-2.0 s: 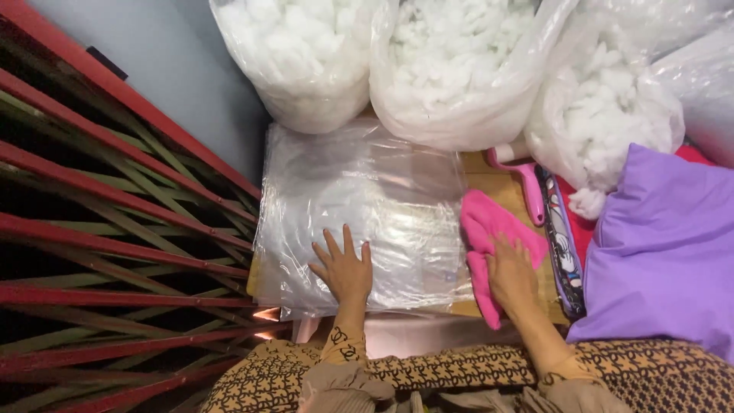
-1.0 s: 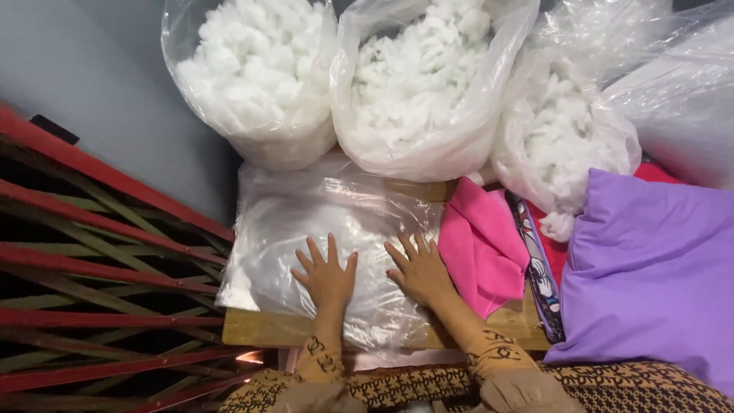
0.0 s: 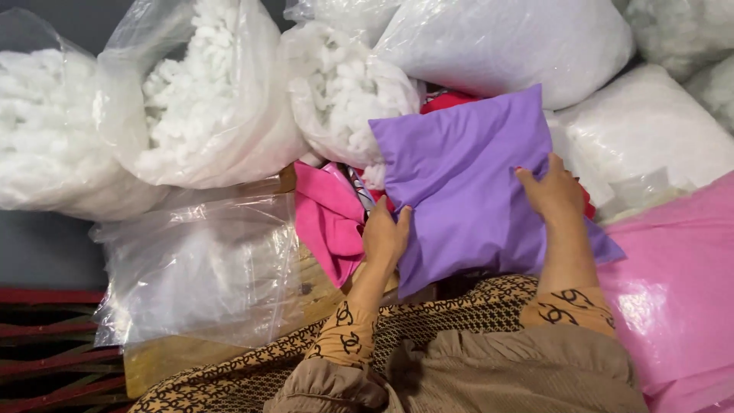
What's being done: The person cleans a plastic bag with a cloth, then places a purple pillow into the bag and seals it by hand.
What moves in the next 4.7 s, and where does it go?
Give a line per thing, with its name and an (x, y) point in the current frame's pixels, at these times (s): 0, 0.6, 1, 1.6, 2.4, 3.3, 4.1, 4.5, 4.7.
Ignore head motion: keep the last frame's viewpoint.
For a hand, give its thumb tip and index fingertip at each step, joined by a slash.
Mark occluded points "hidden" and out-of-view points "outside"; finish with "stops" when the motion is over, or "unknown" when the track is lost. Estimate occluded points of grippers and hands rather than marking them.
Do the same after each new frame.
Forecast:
clear plastic bag: (204, 273) (204, 273) (204, 273) (209, 294) (195, 289) (212, 293) (201, 287) (204, 281) (196, 279)
purple pillow: (476, 193) (454, 169) (264, 200) (309, 208) (322, 233) (348, 220) (327, 246) (344, 251) (346, 252)
left hand: (406, 205)/(389, 200) (402, 194)/(387, 213) (258, 230)/(280, 222) (289, 290)/(282, 269) (226, 271)/(238, 274) (257, 293)/(256, 288) (263, 279)/(260, 272) (261, 257)/(265, 248) (259, 264)/(249, 231)
right hand: (518, 168)/(551, 157) (490, 159)/(490, 138) (291, 266)/(291, 194) (347, 213)/(321, 195) (350, 227)/(308, 182) (313, 265)/(290, 249) (270, 264)/(272, 252) (297, 223)/(263, 212) (303, 242)/(266, 236)

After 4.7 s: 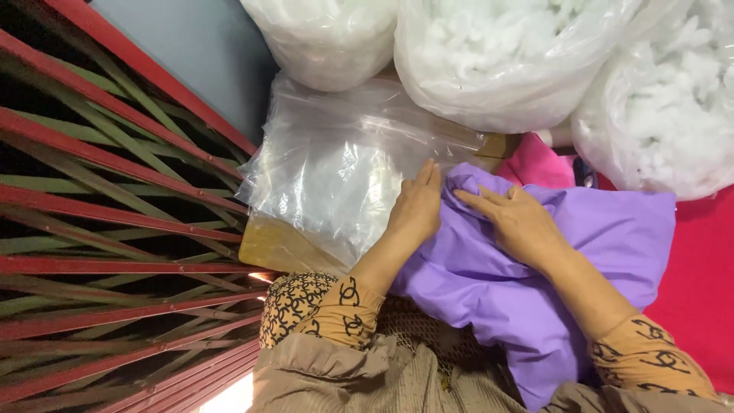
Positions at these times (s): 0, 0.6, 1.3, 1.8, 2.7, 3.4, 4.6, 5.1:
clear plastic bag: (344, 184) (359, 187) (367, 198) (365, 189) (375, 191) (368, 209) (384, 188) (380, 199)
purple pillow: (539, 264) (544, 261) (519, 236) (508, 244) (506, 246) (493, 213) (475, 240) (487, 226)
left hand: (429, 214)/(434, 172) (435, 231)/(456, 206) (457, 260)/(471, 220) (473, 199)/(462, 167) (461, 231)/(476, 199) (458, 263)/(442, 271) (510, 199)/(517, 190) (438, 257)/(432, 239)
right hand: (492, 222)/(459, 193) (492, 235)/(485, 204) (457, 251)/(443, 233) (509, 199)/(526, 182) (541, 183)/(606, 134) (484, 247)/(471, 224) (496, 203)/(501, 191) (453, 300)/(455, 260)

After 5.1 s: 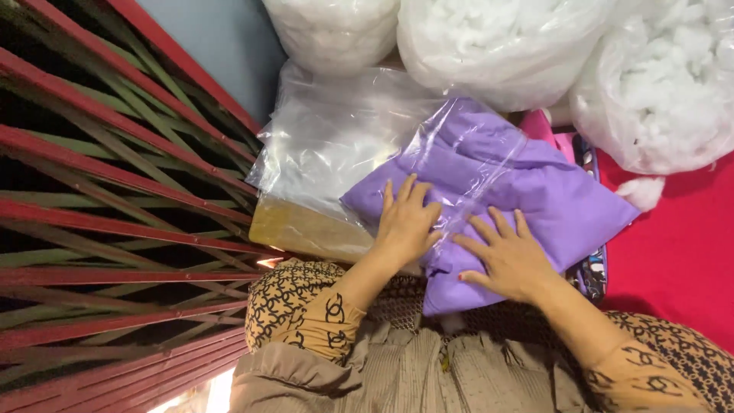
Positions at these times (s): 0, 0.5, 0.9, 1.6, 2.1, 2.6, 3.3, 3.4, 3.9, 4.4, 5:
clear plastic bag: (384, 178) (380, 177) (375, 182) (376, 172) (361, 157) (310, 111) (369, 178) (365, 179) (369, 175) (366, 177) (371, 169)
purple pillow: (487, 204) (483, 188) (492, 177) (476, 173) (510, 146) (517, 176) (491, 205) (490, 206) (469, 197) (474, 205) (468, 204)
left hand: (441, 236)/(434, 219) (427, 268)/(434, 242) (461, 209)/(460, 173) (476, 216)/(474, 165) (456, 126)/(461, 107) (564, 6)/outside (463, 238)/(459, 199) (456, 230)/(461, 202) (483, 227)/(500, 202) (481, 201)/(461, 165) (481, 195)/(492, 167)
right hand: (455, 277)/(457, 239) (503, 259)/(478, 244) (573, 205)/(561, 156) (530, 205)/(534, 172) (546, 221)/(581, 136) (614, 190)/(611, 178) (473, 259)/(468, 227) (467, 276)/(455, 243) (454, 239)/(452, 226) (476, 237)/(479, 200) (486, 200)/(488, 174)

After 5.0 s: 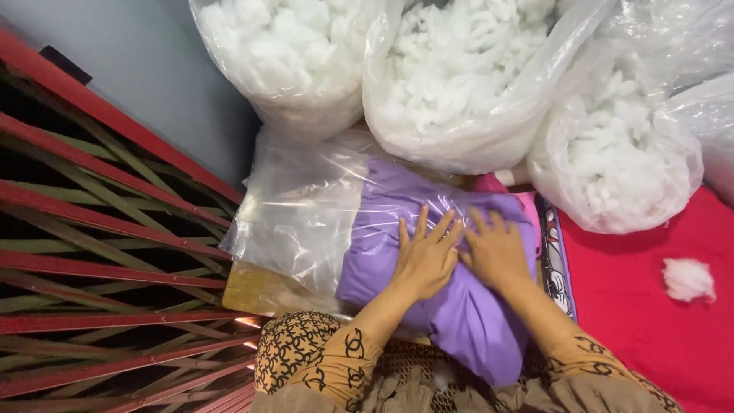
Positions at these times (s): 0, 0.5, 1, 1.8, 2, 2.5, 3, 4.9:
clear plastic bag: (344, 229) (345, 231) (337, 231) (342, 230) (344, 231) (340, 228) (341, 234) (372, 375)
purple pillow: (442, 258) (459, 243) (459, 240) (449, 258) (444, 261) (438, 266) (447, 262) (515, 238)
left hand: (451, 253)/(461, 224) (426, 302)/(423, 280) (429, 298)/(422, 292) (438, 304)/(432, 296) (447, 301)/(433, 290) (444, 206)/(441, 199) (426, 265)/(425, 251) (331, 157)/(313, 157)
right hand: (460, 251)/(460, 226) (464, 302)/(449, 274) (464, 266)/(460, 267) (481, 265)/(478, 254) (470, 276)/(458, 247) (463, 250)/(457, 222) (525, 244)/(543, 216) unknown

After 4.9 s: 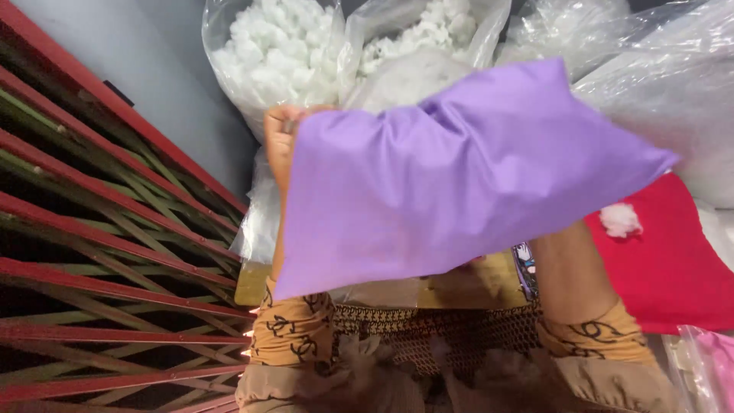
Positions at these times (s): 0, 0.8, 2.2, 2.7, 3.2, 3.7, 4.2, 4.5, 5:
clear plastic bag: (367, 293) (349, 233) (349, 231) (350, 226) (343, 226) (344, 223) (346, 230) (346, 227) (339, 215)
purple pillow: (453, 172) (442, 254) (438, 244) (430, 237) (418, 246) (425, 245) (426, 238) (421, 224) (424, 206)
left hand: (318, 131)/(306, 132) (413, 265)/(408, 258) (418, 282)/(408, 282) (420, 286)/(415, 287) (435, 221)/(431, 207) (431, 214)/(428, 212) (408, 324)/(415, 286) (413, 290)/(411, 255) (413, 228)/(415, 206)

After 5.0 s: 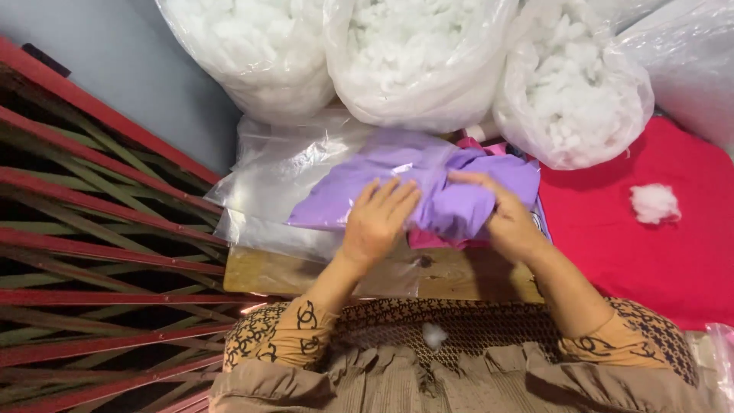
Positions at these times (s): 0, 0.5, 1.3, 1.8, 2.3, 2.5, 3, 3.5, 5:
clear plastic bag: (327, 201) (429, 168) (472, 209) (473, 200) (475, 208) (472, 186) (464, 185) (478, 229) (495, 283)
purple pillow: (424, 189) (564, 48) (487, 98) (500, 107) (505, 113) (500, 87) (489, 98) (504, 142) (542, 216)
left hand: (411, 215)/(415, 190) (333, 40)/(356, 60) (301, 135)/(344, 112) (284, 145)/(344, 96) (296, 130)/(337, 100) (293, 124)/(330, 101) (309, 129)/(336, 119) (323, 144)/(342, 138) (387, 229)/(380, 214)
right hand: (467, 213)/(460, 184) (642, 148)/(634, 129) (701, 53)/(701, 34) (714, 74)/(721, 48) (723, 72)/outside (729, 55)/outside outside outside (715, 185)/(720, 147)

